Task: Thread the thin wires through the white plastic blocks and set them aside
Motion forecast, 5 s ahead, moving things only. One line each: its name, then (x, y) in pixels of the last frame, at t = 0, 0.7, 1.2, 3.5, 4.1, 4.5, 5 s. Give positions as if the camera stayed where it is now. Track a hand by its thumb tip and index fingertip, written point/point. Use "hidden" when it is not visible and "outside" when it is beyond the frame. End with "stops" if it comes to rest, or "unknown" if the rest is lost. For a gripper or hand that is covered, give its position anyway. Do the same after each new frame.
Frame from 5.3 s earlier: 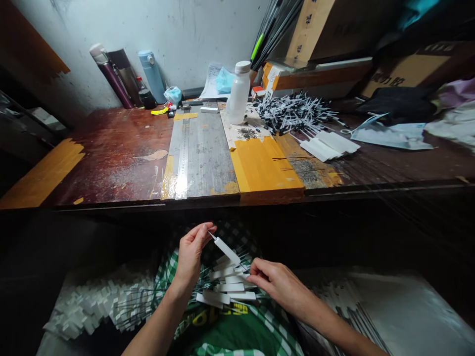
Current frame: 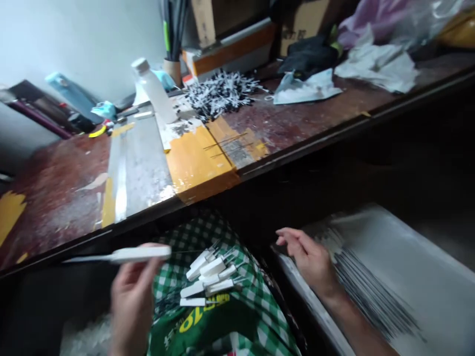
white plastic block with wire: (141, 254) (185, 253) (189, 251) (244, 125) stops
white plastic block with wire: hidden hidden hidden (108, 262) (178, 255) (185, 253) (190, 257)
left hand: (161, 252)/(158, 244) (162, 244)/(173, 239) (165, 244)/(175, 240) (100, 277)/(106, 262) (152, 246)/(163, 241) (156, 245)/(166, 242) (163, 246)/(174, 243)
right hand: (283, 234)/(275, 229) (217, 262)/(216, 265) (218, 262)/(225, 264) (200, 254)/(189, 247) (216, 261)/(219, 267) (217, 262)/(224, 266) (204, 265)/(201, 261)

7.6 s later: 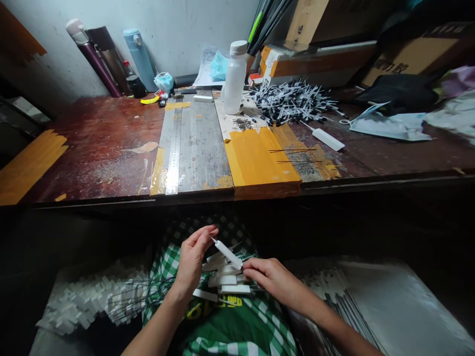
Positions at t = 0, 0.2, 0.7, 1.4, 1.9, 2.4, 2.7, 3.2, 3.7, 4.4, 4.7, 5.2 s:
left hand: (209, 231)/(214, 228) (208, 230)/(214, 227) (210, 231)/(215, 229) (226, 240)/(213, 227) (223, 236)/(215, 225) (204, 227)/(208, 225) (205, 229)/(210, 227) (217, 235)/(218, 235) (213, 236)/(218, 236) (216, 236)/(221, 236) (217, 235)/(221, 237) (228, 239)/(220, 230)
right hand: (244, 269)/(245, 279) (244, 269)/(244, 277) (244, 274)/(252, 280) (240, 275)/(250, 280) (242, 273)/(240, 283) (241, 278)/(248, 282) (241, 276)/(251, 281) (238, 267)/(234, 262) (242, 264)/(241, 289) (242, 276)/(250, 281) (243, 275)/(253, 278) (239, 273)/(243, 276)

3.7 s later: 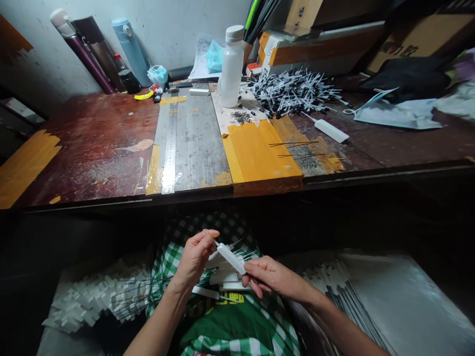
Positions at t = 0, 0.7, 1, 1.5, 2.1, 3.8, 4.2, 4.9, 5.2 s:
white plastic block with wire: (232, 259) (232, 255) (233, 253) (231, 252) (228, 253) (318, 131) stops
white plastic block with wire: hidden hidden hidden hidden hidden (162, 235) (223, 247) (227, 246) (230, 249)
left hand: (213, 235)/(218, 235) (216, 234)/(221, 235) (216, 233)/(221, 235) (228, 238)/(220, 228) (208, 227)/(212, 226) (153, 237)/(150, 228) (199, 231)/(205, 226) (203, 228)/(210, 228) (207, 230)/(215, 230)
right hand: (243, 262)/(242, 287) (243, 274)/(251, 279) (244, 273)/(254, 276) (240, 271)/(244, 274) (244, 273)/(247, 279) (273, 250)/(255, 241) (252, 262)/(245, 267) (250, 266)/(259, 270) (243, 265)/(243, 259)

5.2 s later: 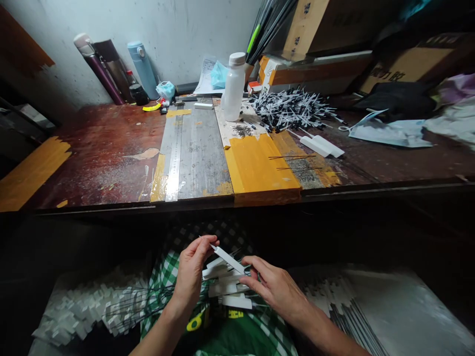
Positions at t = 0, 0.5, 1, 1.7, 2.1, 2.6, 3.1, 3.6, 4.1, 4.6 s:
left hand: (208, 239)/(215, 239) (216, 242)/(218, 248) (211, 238)/(215, 240) (212, 240)/(216, 241) (212, 240)/(216, 241) (222, 251)/(214, 234) (204, 237)/(210, 235) (206, 237)/(212, 235) stops
right hand: (242, 276)/(242, 270) (240, 269)/(239, 272) (241, 275)/(247, 299) (242, 283)/(252, 288) (242, 284)/(252, 287) (239, 283)/(246, 289) (244, 284)/(245, 295) (243, 283)/(246, 292) (243, 286)/(254, 291) (244, 280)/(255, 287)

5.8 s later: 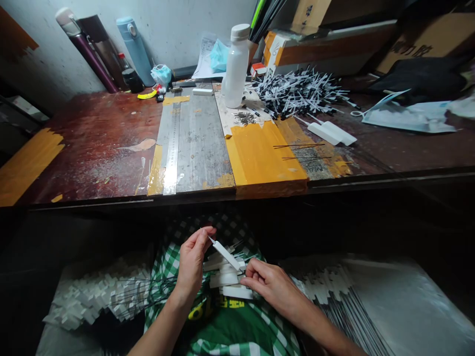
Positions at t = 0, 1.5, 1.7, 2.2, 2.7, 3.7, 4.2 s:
left hand: (205, 230)/(211, 229) (210, 234)/(215, 235) (214, 237)/(219, 237) (216, 237)/(221, 238) (228, 249)/(220, 229) (207, 231)/(213, 229) (207, 232)/(213, 230)

